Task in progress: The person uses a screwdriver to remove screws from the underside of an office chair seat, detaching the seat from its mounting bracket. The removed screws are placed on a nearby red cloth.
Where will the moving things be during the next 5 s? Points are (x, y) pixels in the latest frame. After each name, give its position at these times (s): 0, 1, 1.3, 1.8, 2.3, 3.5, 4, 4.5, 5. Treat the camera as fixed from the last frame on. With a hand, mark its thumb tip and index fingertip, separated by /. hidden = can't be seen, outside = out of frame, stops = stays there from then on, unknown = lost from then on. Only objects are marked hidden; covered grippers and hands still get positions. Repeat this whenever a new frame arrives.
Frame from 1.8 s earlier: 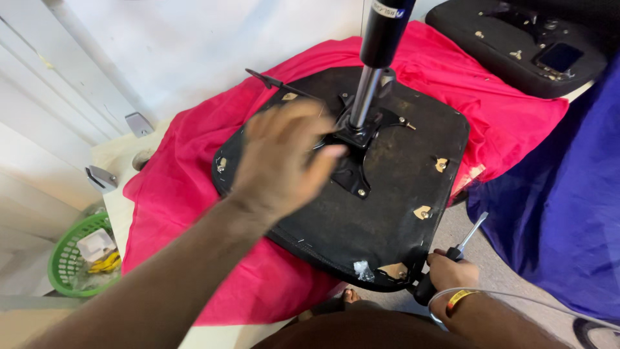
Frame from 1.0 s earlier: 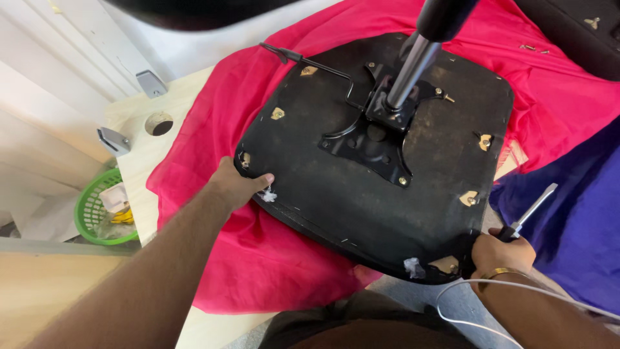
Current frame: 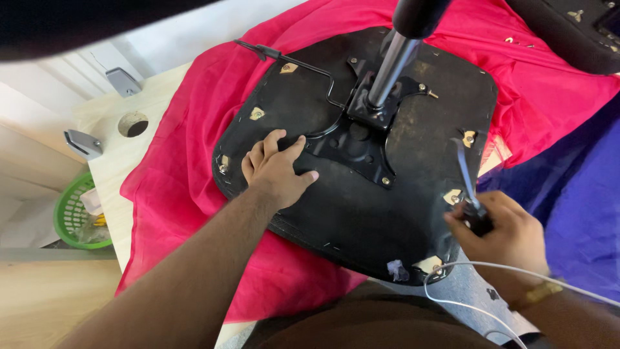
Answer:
black-handled screwdriver: (475, 210) (339, 128) (328, 124) (327, 118) (356, 138) (340, 128) (330, 126) (330, 128) (364, 151)
small silver screw: hidden (316, 144) (310, 145) (310, 142) (342, 164) (318, 146) (313, 146) stops
left hand: (314, 178)/(303, 143) (294, 169)/(301, 140) (291, 169)/(303, 139) (299, 163)/(304, 139) (299, 149)/(301, 134) (311, 159)/(315, 142) (308, 158)/(315, 141) (319, 157)/(320, 142) (313, 152)/(313, 140)
right hand: (449, 217)/(462, 211) (322, 142)/(322, 144) (314, 141)/(316, 141) (314, 136)/(315, 141) (347, 156)/(348, 161) (325, 142)/(326, 144) (316, 141)/(318, 146) (317, 144)/(319, 149) (366, 174)/(365, 171)

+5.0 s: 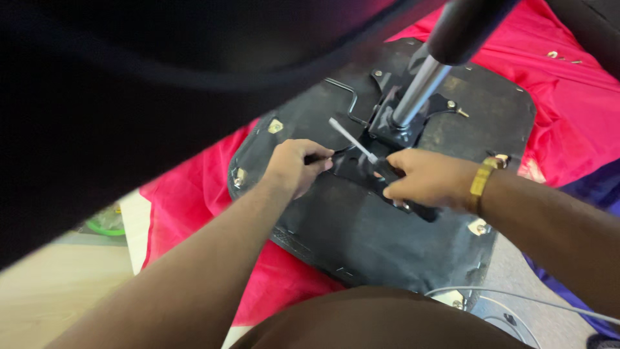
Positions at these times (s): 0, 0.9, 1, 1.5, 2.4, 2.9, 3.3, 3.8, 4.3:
black-handled screwdriver: (384, 168) (388, 155) (388, 153) (382, 145) (371, 130) (378, 134) (379, 133) (385, 134) (377, 132)
left hand: (331, 165)/(331, 153) (329, 167)/(331, 158) (331, 169)/(331, 159) (333, 165)/(333, 157) (333, 161)/(331, 155) (331, 159)/(330, 154) (331, 160)/(327, 156) (330, 164)/(326, 159) (331, 166)/(319, 145)
right hand: (383, 192)/(383, 188) (410, 164)/(384, 151) (411, 164)/(383, 150) (411, 151)/(383, 139) (391, 131)/(378, 109) (391, 138)/(387, 117) (409, 131)/(390, 113) (423, 132)/(403, 115) (415, 124)/(394, 106)

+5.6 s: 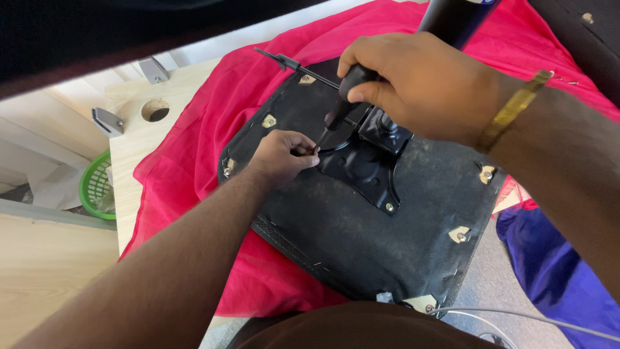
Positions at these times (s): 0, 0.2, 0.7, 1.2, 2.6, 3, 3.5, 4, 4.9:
black-handled screwdriver: (338, 111) (337, 111) (331, 109) (331, 109) (320, 107) (325, 112) (333, 109) (353, 107) (350, 110)
right hand: (349, 96)/(346, 72) (343, 91)/(344, 69) (325, 75)/(335, 69) (326, 69)/(327, 73) (330, 46)/(310, 77) (330, 64)/(334, 74) (343, 97)/(339, 69) (371, 100)/(364, 70) (368, 97)/(360, 72)

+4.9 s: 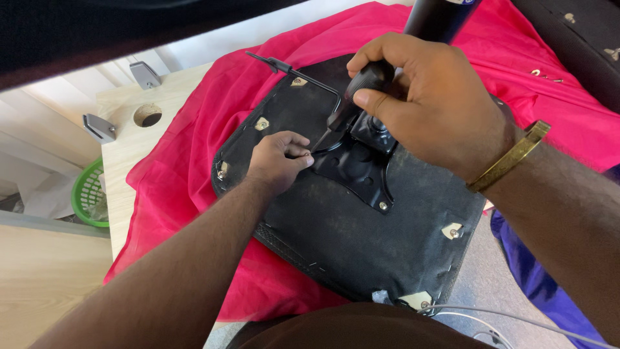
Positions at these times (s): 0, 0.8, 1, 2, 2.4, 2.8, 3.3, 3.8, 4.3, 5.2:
black-handled screwdriver: (344, 112) (406, 127) (428, 169) (479, 164) (508, 162) (388, 152) (357, 125) (337, 120) (327, 113) (324, 104)
left hand: (312, 161)/(307, 146) (309, 158)/(307, 150) (307, 157)/(305, 151) (302, 159)/(300, 152) (302, 161)/(300, 153) (303, 162)/(299, 158) (307, 165)/(302, 158) stops
right hand: (362, 99)/(353, 75) (446, 19)/(407, 42) (420, 62)/(402, 68) unknown

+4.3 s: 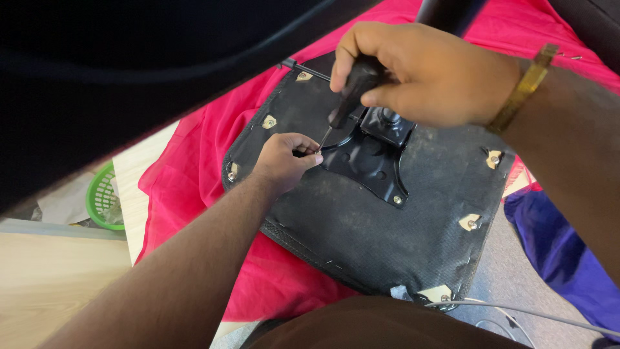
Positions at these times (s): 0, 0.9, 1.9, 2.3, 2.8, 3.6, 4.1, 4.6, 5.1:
black-handled screwdriver: (344, 108) (340, 98) (348, 103) (346, 103) (342, 108) (349, 116) (348, 115) (364, 126) (371, 129)
right hand: (368, 103)/(340, 82) (340, 80)/(334, 50) (360, 90)/(336, 63) (361, 79)/(340, 51) (357, 88)/(332, 67) (358, 99)/(335, 76) (358, 91)/(342, 72) (381, 123)/(363, 99) (388, 125)/(371, 104)

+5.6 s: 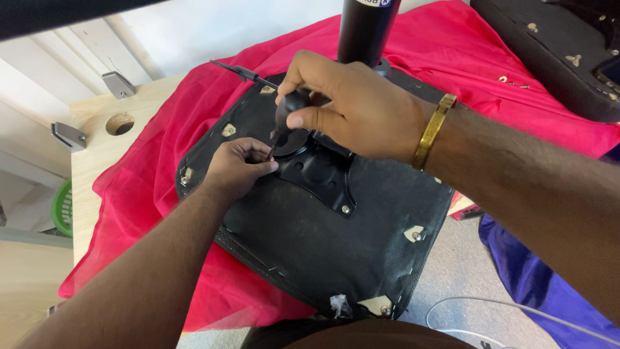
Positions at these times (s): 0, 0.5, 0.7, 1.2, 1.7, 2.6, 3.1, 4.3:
black-handled screwdriver: (284, 126) (278, 113) (280, 114) (265, 117) (264, 117) (270, 109) (265, 113) (264, 111)
right hand: (292, 120)/(284, 94) (283, 97)/(273, 73) (285, 95)/(277, 68) (273, 107)/(246, 74) (264, 104)/(248, 76) (269, 90)/(269, 70) (263, 64)/(250, 66) (268, 64)/(247, 60)

